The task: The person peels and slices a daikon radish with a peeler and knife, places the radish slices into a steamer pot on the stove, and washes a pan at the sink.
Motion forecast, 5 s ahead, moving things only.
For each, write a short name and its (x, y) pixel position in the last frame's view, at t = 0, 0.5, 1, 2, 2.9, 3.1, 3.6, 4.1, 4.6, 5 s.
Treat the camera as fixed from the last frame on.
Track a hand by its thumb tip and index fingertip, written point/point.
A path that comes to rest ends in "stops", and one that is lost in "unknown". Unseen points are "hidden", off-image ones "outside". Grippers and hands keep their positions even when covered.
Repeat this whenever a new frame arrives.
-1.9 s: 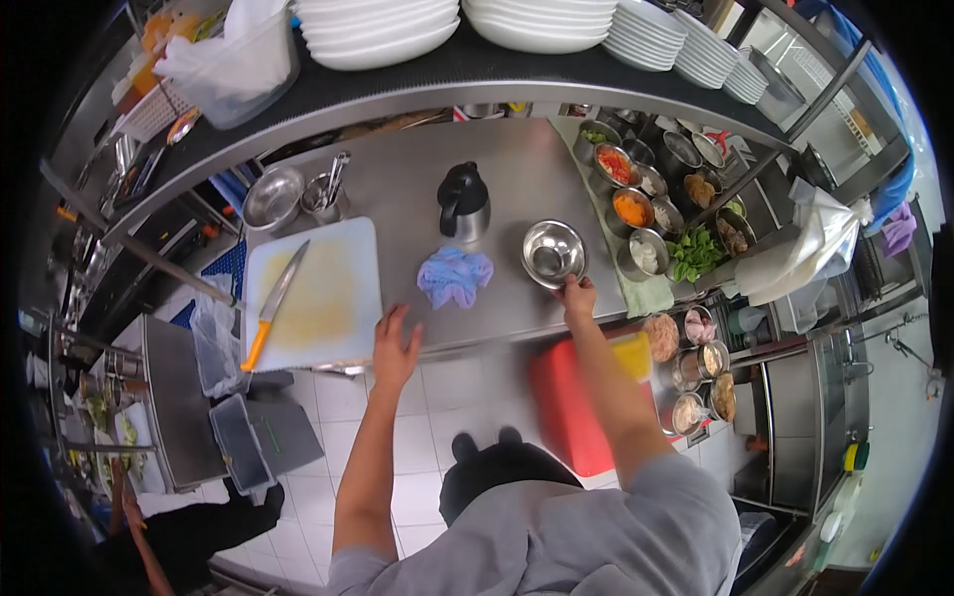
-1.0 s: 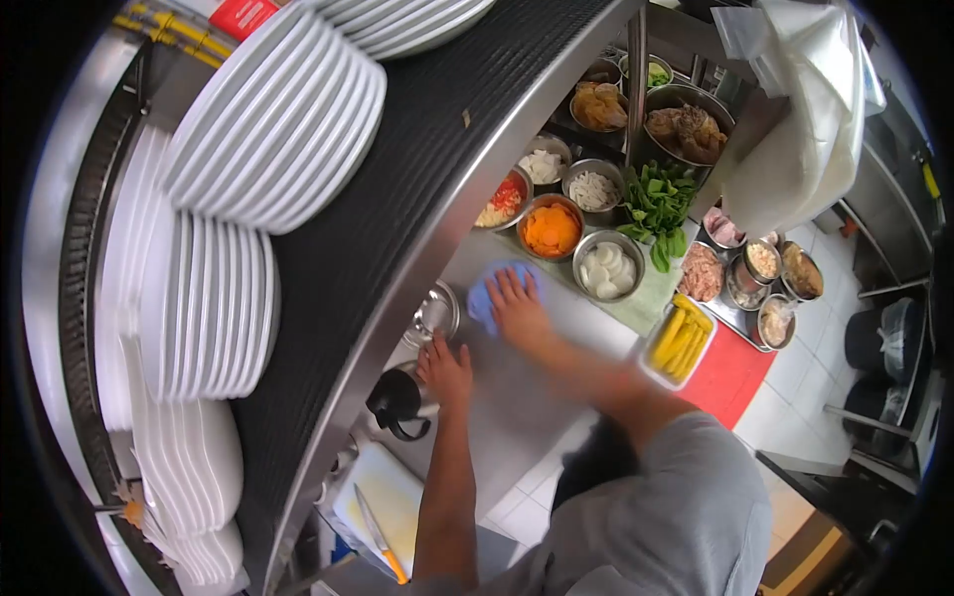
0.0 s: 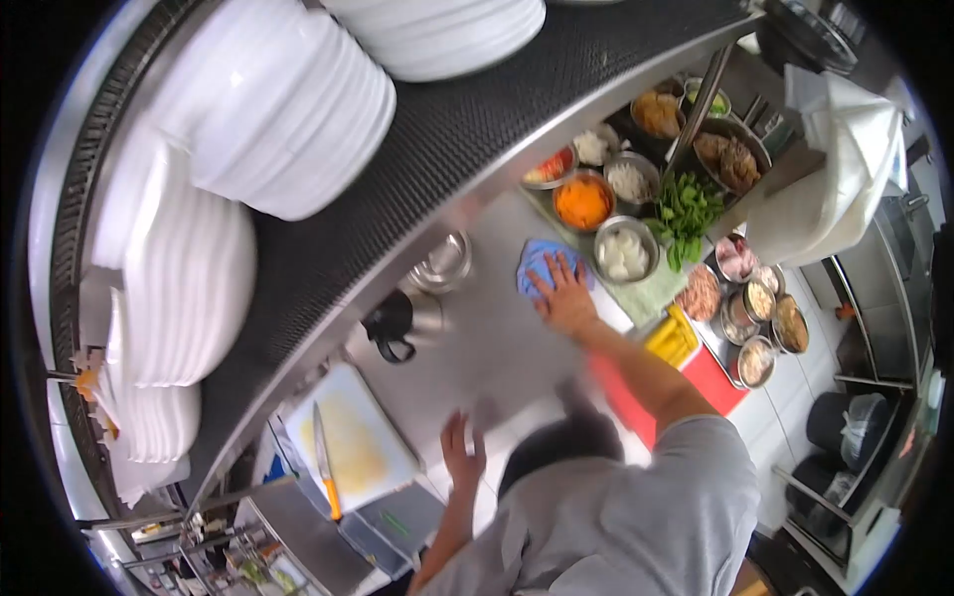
blue cloth: (549, 268) (524, 296) (524, 296) (469, 374) (358, 333) (364, 342) hidden hidden hidden hidden
left hand: (478, 431)/(466, 416) (480, 502)/(474, 496) (488, 488)/(484, 486) (489, 545)/(491, 542) (561, 582)/(566, 578) outside/(524, 595) outside outside outside outside
right hand: (543, 294)/(530, 267) (583, 105)/(590, 108) (574, 106)/(578, 102) (464, 401)/(454, 376) (357, 352)/(347, 338) (352, 359)/(342, 344) (321, 507)/(303, 496) outside outside outside

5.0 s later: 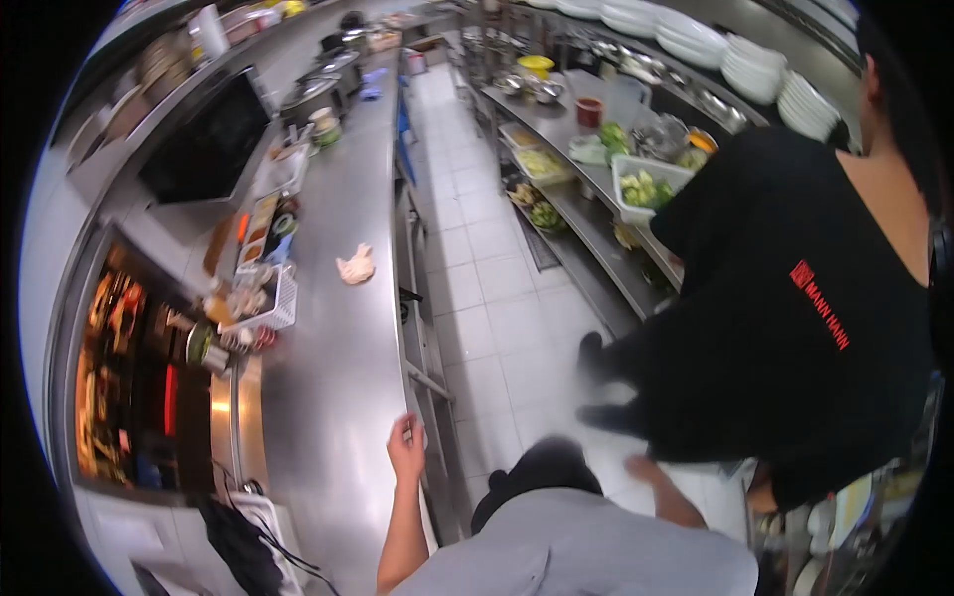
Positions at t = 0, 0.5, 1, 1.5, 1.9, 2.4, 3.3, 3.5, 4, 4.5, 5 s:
pale pink rag: (356, 265) (356, 265) (358, 258) (318, 201) hidden hidden hidden hidden hidden hidden hidden
left hand: (419, 425)/(412, 415) (375, 304)/(362, 299) (358, 258)/(346, 261) (330, 203)/(322, 199) (339, 186)/(330, 182) (445, 112)/(446, 112) (515, 129)/(522, 113) (514, 130)/(521, 116) (513, 132)/(522, 117) stops
right hand: (619, 468)/(622, 466) (544, 345)/(544, 348) (503, 281)/(507, 285) (528, 215)/(532, 221) (520, 203)/(524, 208) (491, 116)/(492, 119) (544, 154)/(554, 150) (544, 148)/(559, 145) (544, 156)/(563, 144) stops

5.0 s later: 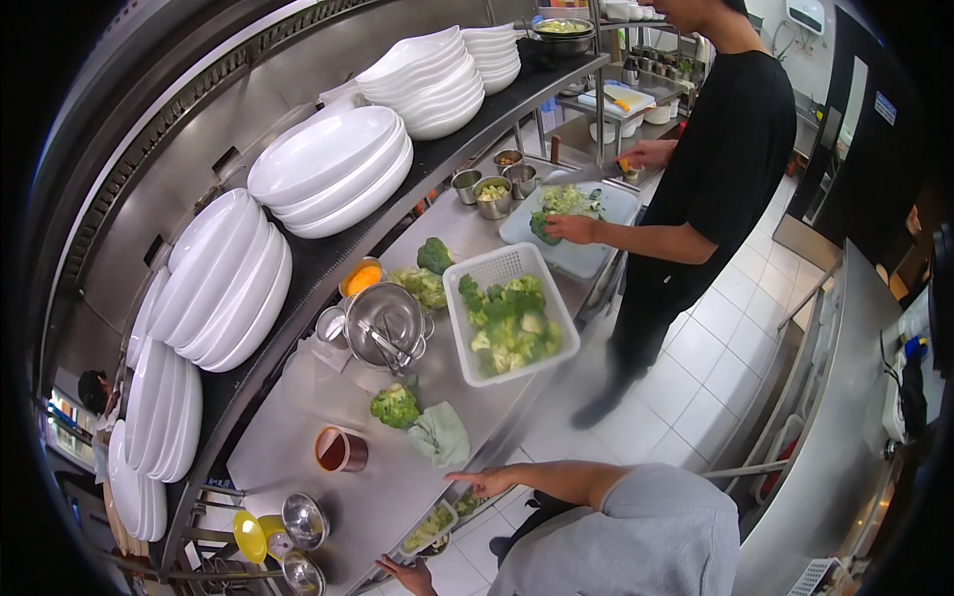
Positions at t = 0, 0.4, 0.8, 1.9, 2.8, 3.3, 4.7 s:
left hand: (421, 553)/(380, 551) (418, 561)/(380, 556) (418, 562)/(380, 555) outside outside outside unknown
right hand: (476, 495)/(444, 476) (477, 495)/(445, 476) (477, 495)/(445, 476) (517, 503)/(501, 490) outside unknown

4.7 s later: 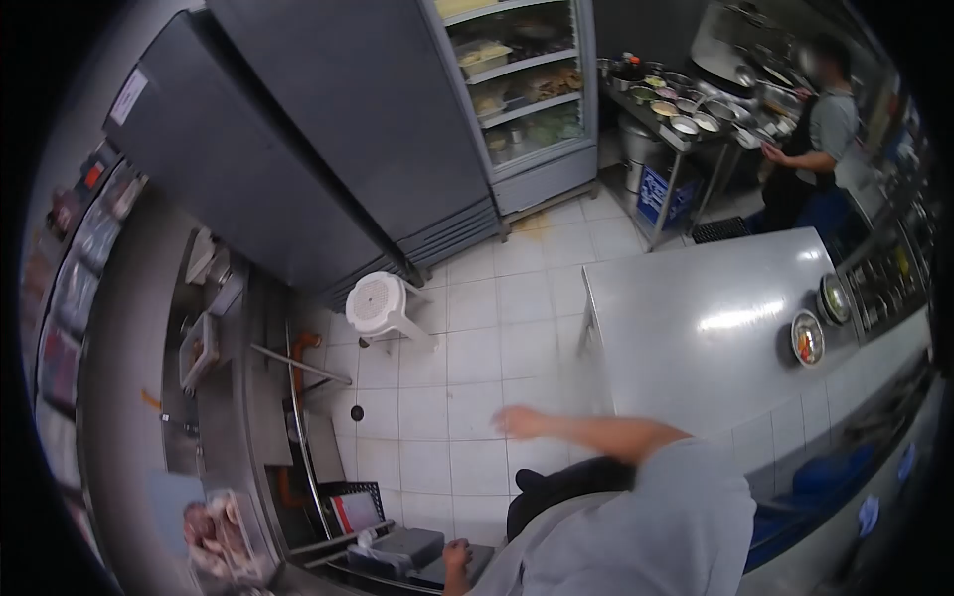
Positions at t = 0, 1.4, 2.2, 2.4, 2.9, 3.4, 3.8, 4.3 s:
long white daikon radish: hidden hidden (794, 357) (794, 357) (794, 357) (787, 348) (797, 366) (809, 392)
left hand: (464, 538)/(464, 538) (652, 401)/(667, 388) (778, 423)/(798, 411) (771, 418)/(790, 408) (766, 416)/(779, 407) stops
right hand: (497, 433)/(489, 424) (587, 518)/(586, 517) (764, 412)/(765, 410) (787, 349)/(789, 347) (779, 345)/(780, 344) (767, 346)/(767, 345) (764, 346)/(767, 346) (792, 388)/(786, 395)

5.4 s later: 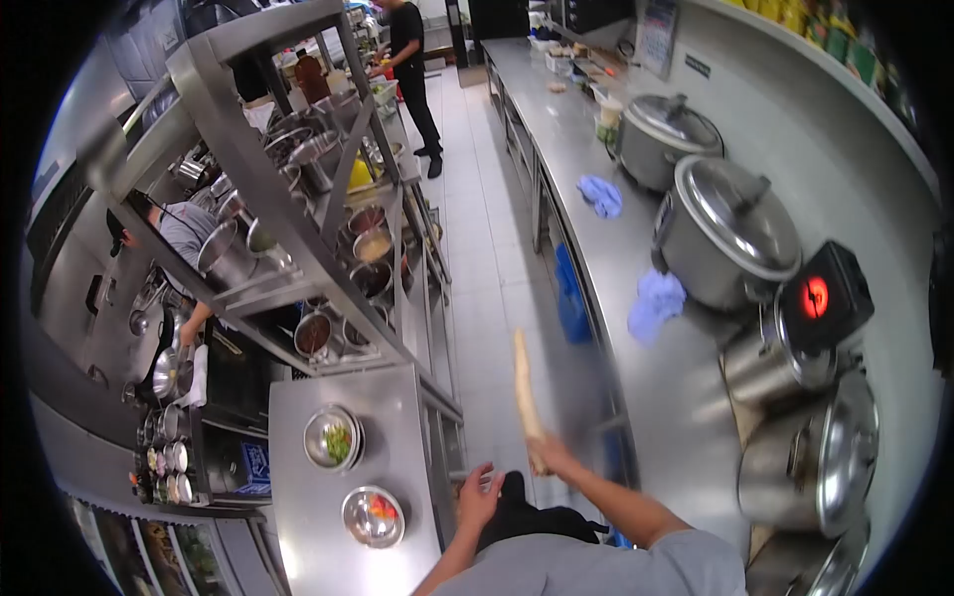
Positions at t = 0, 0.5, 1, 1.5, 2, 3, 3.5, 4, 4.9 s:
long white daikon radish: (526, 402) (483, 248) (452, 161) (446, 68) (438, 39) (428, 32) (399, 46) (379, 51) (350, 59)
left hand: (501, 476)/(492, 468) (493, 265)/(489, 269) (460, 173)/(455, 178) (452, 76)/(449, 82) (442, 52)/(438, 54) (435, 41)/(433, 44) (404, 50)/(402, 53) (384, 56)/(380, 55) (354, 65)/(349, 64)
right hand: (526, 439)/(530, 441) (519, 275)/(521, 279) (518, 173)/(521, 170) (497, 110)/(500, 113) (448, 37)/(447, 38) (428, 29)/(426, 34) (445, 65)/(449, 66) (370, 57)/(369, 58) (354, 62)/(354, 62)

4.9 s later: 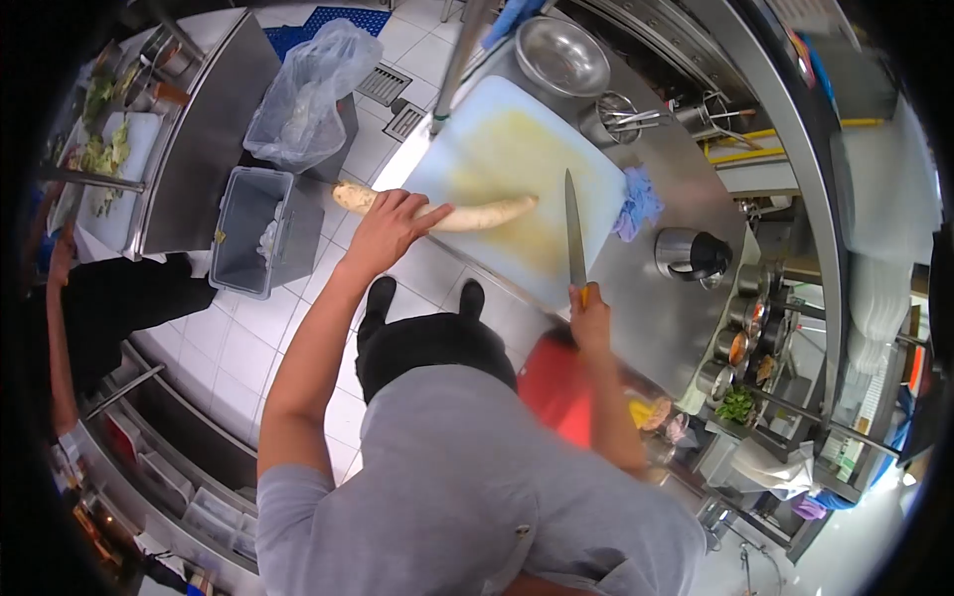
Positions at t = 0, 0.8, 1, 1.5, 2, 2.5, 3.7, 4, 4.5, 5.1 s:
long white daikon radish: (440, 215) (470, 212) (434, 217) (305, 296) (206, 386) (218, 379) (437, 241) (437, 241) (368, 273) (323, 320)
knife with orange handle: (575, 246) (520, 224) (526, 213) (597, 208) (533, 212) (533, 212) (545, 246) (533, 242) (566, 205) (573, 225)
tapered daikon tip piece: hidden hidden (556, 212) (556, 212) (593, 163) hidden hidden hidden hidden hidden
left hand: (423, 235)/(452, 207) (436, 227)/(465, 200) (429, 237)/(444, 204) (327, 316)/(303, 288) (230, 389)/(200, 373) (191, 421)/(188, 397) (423, 240)/(413, 238) (422, 237)/(415, 236) (329, 282)/(344, 271) (290, 339)/(302, 318)
right hand: (575, 288)/(586, 289) (532, 274)/(542, 273) (542, 268)/(550, 265) (594, 249)/(606, 226) (540, 175)/(556, 144) (258, 340)/(241, 291) (554, 303)/(565, 302) (549, 300)/(560, 300) (576, 255)/(585, 248) (507, 230)/(515, 199)

